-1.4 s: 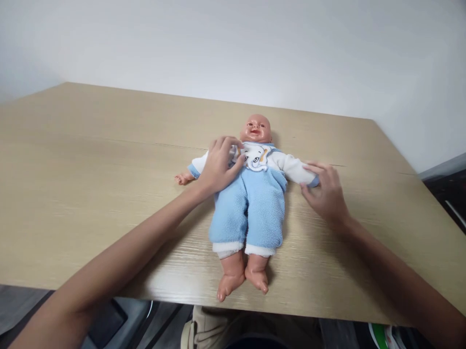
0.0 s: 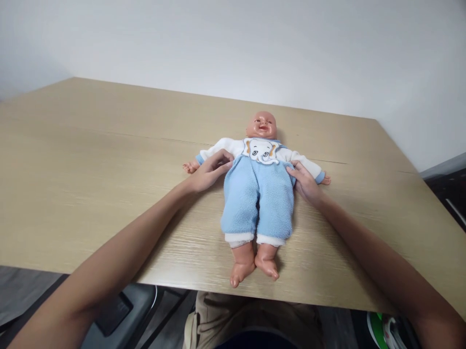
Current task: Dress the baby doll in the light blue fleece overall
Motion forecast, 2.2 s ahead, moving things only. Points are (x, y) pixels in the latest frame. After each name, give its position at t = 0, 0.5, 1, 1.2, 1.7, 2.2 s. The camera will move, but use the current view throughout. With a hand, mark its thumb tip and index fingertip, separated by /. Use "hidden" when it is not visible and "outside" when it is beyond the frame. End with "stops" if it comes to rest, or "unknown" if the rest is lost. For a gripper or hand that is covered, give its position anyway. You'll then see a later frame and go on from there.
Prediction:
left hand: (235, 165)/(232, 165) (235, 166)/(231, 165) (235, 158)/(233, 161) (235, 162)/(232, 166) (245, 154)/(248, 149) (292, 171)/(296, 156)
right hand: (284, 167)/(286, 168) (285, 167)/(286, 166) (285, 168)/(289, 168) (287, 173)/(294, 171) (311, 180)/(315, 163) (308, 180)/(323, 158)

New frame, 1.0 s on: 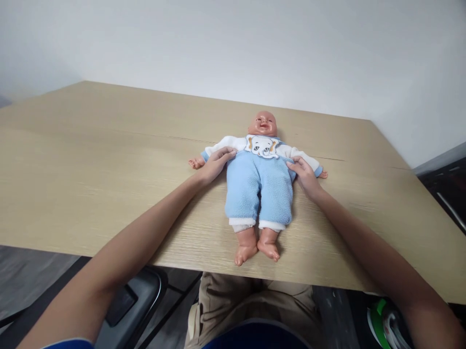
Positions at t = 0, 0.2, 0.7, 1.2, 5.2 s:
baby doll: (261, 175) (260, 176) (260, 177) (259, 178) (241, 167)
light blue fleece overall: (260, 184) (259, 185) (258, 186) (256, 191) (241, 179)
left hand: (238, 153)/(236, 157) (238, 156)/(235, 161) (247, 149)/(250, 145) (291, 166)/(294, 152) (249, 109)/(252, 118)
right hand: (285, 162)/(288, 163) (286, 167)/(292, 167) (309, 175)/(313, 159) (306, 173)/(320, 153) (280, 192)/(280, 196)

